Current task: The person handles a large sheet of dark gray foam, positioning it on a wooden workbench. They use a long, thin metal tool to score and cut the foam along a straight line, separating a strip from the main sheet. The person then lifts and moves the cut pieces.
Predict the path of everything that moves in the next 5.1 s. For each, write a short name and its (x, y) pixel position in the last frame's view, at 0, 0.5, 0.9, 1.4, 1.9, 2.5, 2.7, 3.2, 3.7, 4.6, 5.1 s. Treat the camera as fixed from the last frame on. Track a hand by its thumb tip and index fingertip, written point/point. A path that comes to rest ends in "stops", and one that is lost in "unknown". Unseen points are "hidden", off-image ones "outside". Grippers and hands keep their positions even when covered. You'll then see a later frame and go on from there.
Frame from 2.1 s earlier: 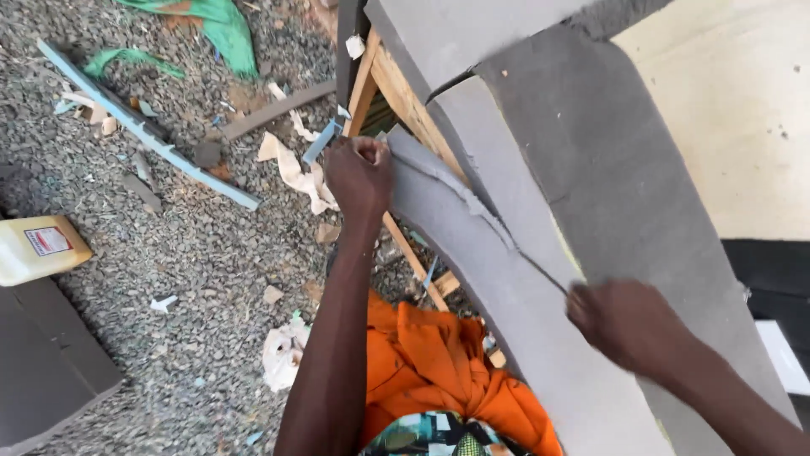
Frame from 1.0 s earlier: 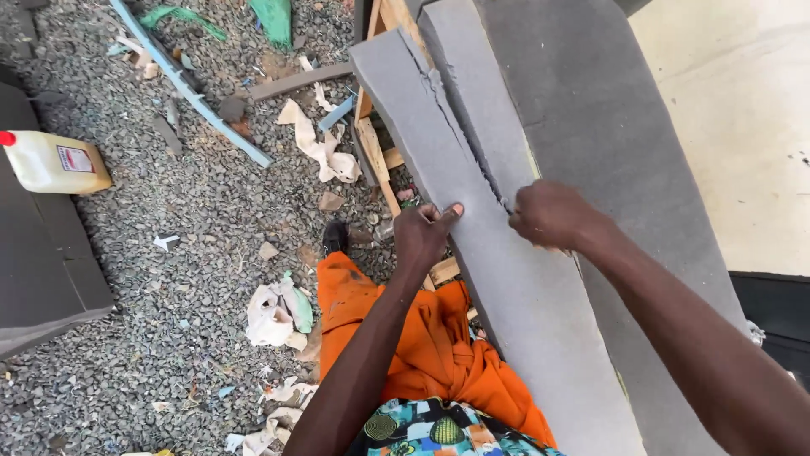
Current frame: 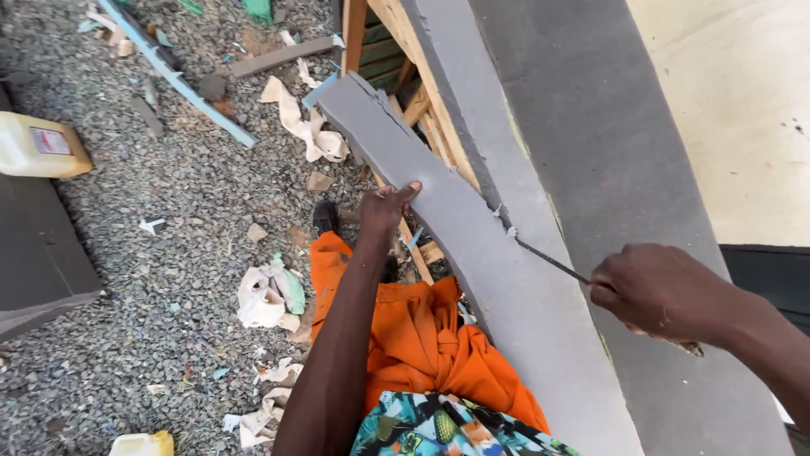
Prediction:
long thin metal knife: (567, 270) (547, 272) (553, 292) (546, 310) (593, 369) (605, 384) (591, 389) (651, 446) outside outside outside
long light gray foam strip: (500, 279) (501, 291) (504, 303) (515, 324) (525, 337) (526, 369) (541, 393) (545, 398) (552, 415) (548, 415) (546, 411)
left hand: (416, 185)/(408, 207) (408, 199)/(399, 223) (403, 217)/(391, 236) (396, 232)/(388, 245) (383, 254)/(377, 267) (522, 371)/(485, 397) (533, 380)/(500, 399) (523, 372)/(486, 362) (515, 377)/(491, 384) (489, 372)/(476, 391) (483, 382)/(470, 389)
right hand: (580, 284)/(620, 301) (560, 285)/(591, 300) (574, 303)/(607, 316) (561, 314)/(592, 322) (603, 381)/(643, 406) (642, 421)/(632, 388) (622, 418)/(609, 389) outside/(647, 432) outside/(629, 448) outside outside

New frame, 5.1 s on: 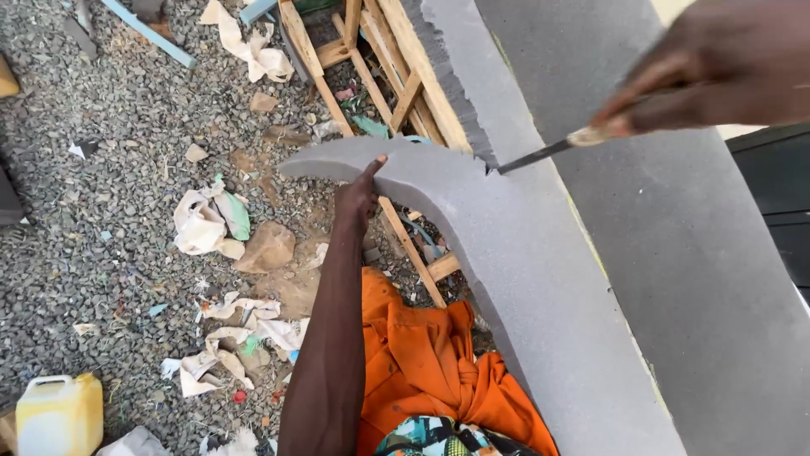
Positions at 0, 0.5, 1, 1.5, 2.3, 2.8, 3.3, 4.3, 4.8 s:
long thin metal knife: (562, 146) (525, 177) (583, 184) (601, 188) (570, 276) (558, 276) (575, 308) (556, 287) (595, 336)
long light gray foam strip: (468, 203) (474, 209) (476, 215) (480, 219) (471, 214) (501, 267) (500, 275) (514, 294) (507, 286)
left hand: (384, 157)/(377, 183) (378, 167)/(371, 194) (373, 184)/(367, 210) (374, 194)/(368, 223) (382, 194)/(372, 203) (488, 251)/(461, 271) (477, 253)/(461, 261) (481, 262)/(471, 262) (467, 271)/(455, 270)
right hand: (606, 134)/(579, 133) (548, 169)/(540, 165) (641, 181)/(597, 177) (666, 188)/(629, 177) (610, 366)/(610, 322) (583, 325)/(575, 310) (589, 354)/(590, 347) (589, 332)/(577, 311) (629, 375)/(613, 352)

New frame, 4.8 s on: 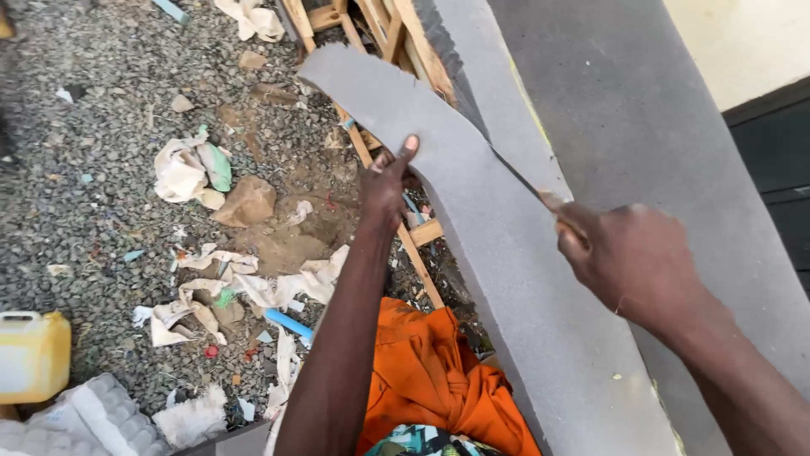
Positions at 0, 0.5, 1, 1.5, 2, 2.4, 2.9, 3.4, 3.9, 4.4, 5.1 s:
long thin metal knife: (537, 193) (549, 215) (552, 226) (551, 247) (572, 283) (647, 365) (649, 387) (667, 424) (631, 406) outside outside
long light gray foam strip: (462, 177) (466, 191) (471, 201) (473, 223) (471, 232) (484, 234) (517, 306) (519, 324) (519, 331) (503, 333) (488, 342)
left hand: (416, 149)/(408, 157) (413, 146)/(411, 157) (406, 164)/(404, 184) (397, 180)/(394, 192) (385, 197)/(380, 210) (370, 206)/(395, 227) (552, 370)/(515, 346) (538, 360)/(498, 341) (531, 366)/(475, 335) (514, 357)/(457, 330) (489, 361)/(453, 345)
right hand: (568, 225)/(556, 213) (585, 248)/(565, 224) (584, 248)/(561, 228) (587, 264)/(587, 279) (609, 302)/(602, 316) (680, 423)/(663, 357) (688, 431)/(664, 394) outside/(685, 425) (658, 426)/(638, 399) outside outside

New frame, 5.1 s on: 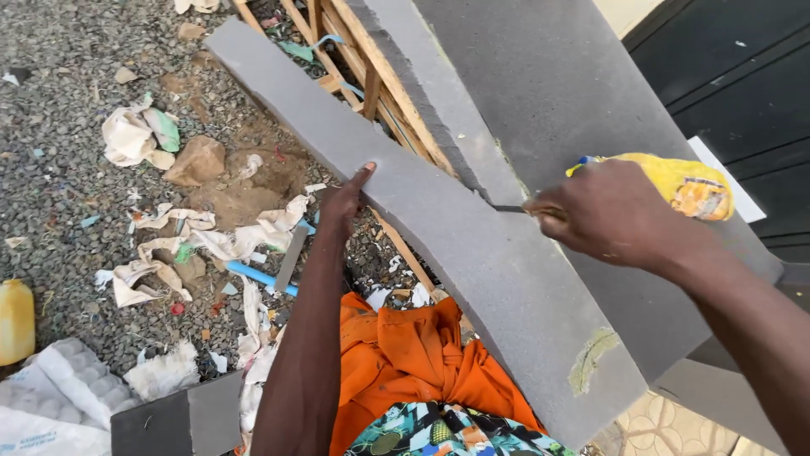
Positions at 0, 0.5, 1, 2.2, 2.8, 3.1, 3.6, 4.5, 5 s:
long thin metal knife: (519, 209) (587, 256) (591, 277) (609, 333) (618, 356) (647, 381) (662, 414) (636, 423) (627, 421)
long light gray foam strip: (386, 171) (387, 189) (382, 204) (382, 227) (393, 216) (443, 245) (472, 271) (491, 301) (473, 284)
left hand: (374, 164)/(360, 186) (371, 178)/(353, 204) (364, 196)/(352, 214) (345, 205)/(335, 225) (408, 312)/(407, 303) outside/(554, 411) (591, 430)/(558, 420) (582, 429)/(553, 407) (555, 410)/(537, 394)
right hand: (550, 210)/(535, 213) (629, 267)/(606, 261) (615, 289)/(601, 279) (623, 339)/(616, 336) (642, 366)/(625, 350) (673, 402)/(658, 371) outside outside outside

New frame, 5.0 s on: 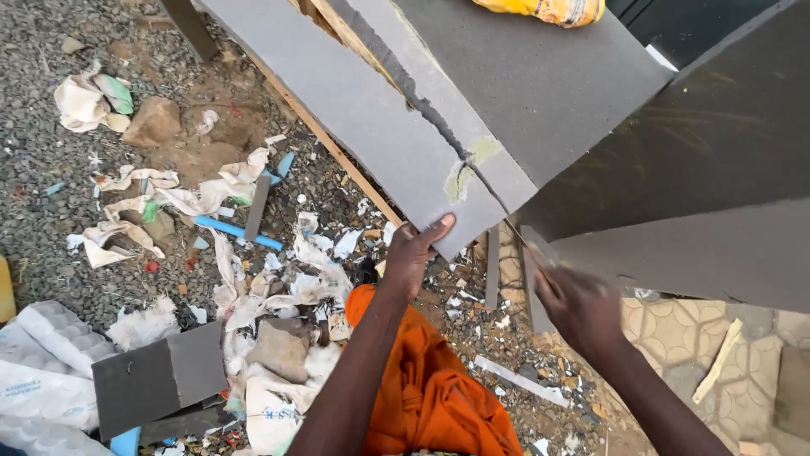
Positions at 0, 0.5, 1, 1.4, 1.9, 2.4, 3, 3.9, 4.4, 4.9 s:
long thin metal knife: (511, 223) (526, 298) (404, 240) (282, 95) outside outside outside outside outside outside
long light gray foam strip: (348, 108) (278, 111) (47, 110) outside outside outside outside hidden hidden hidden
left hand: (443, 224)/(438, 227) (398, 232)/(379, 250) (231, 250)/(236, 235) (95, 102)/(102, 147) outside outside outside outside outside outside
right hand: (535, 268)/(538, 274) (553, 337)/(545, 309) (442, 285)/(436, 257) (309, 126)/(309, 111) outside outside outside outside outside outside

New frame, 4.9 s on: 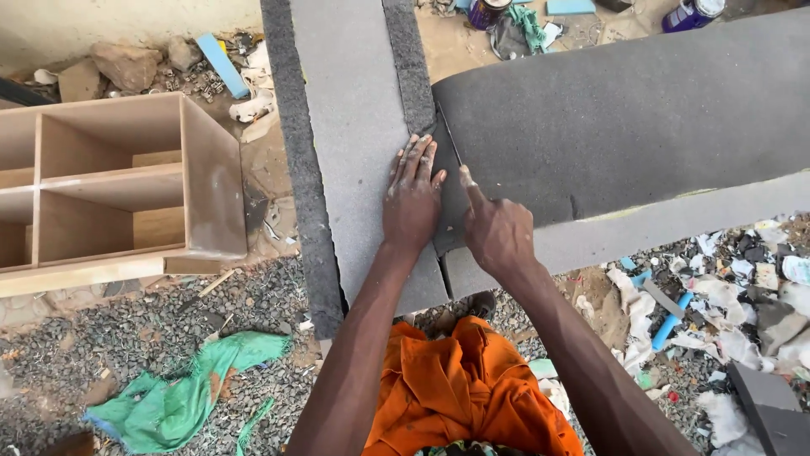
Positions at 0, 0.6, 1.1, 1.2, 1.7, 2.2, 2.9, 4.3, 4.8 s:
long thin metal knife: (457, 155) (457, 161) (448, 148) (452, 157) (455, 167) (455, 169) (450, 164) (450, 178) (455, 191)
right hand: (475, 208)/(468, 180) (474, 214)/(470, 199) (466, 197)/(463, 181) (469, 207)/(466, 193) (472, 211)/(469, 195) (467, 225)/(466, 207) (462, 221)/(463, 209) (466, 214)/(451, 194) (465, 246)/(460, 224)

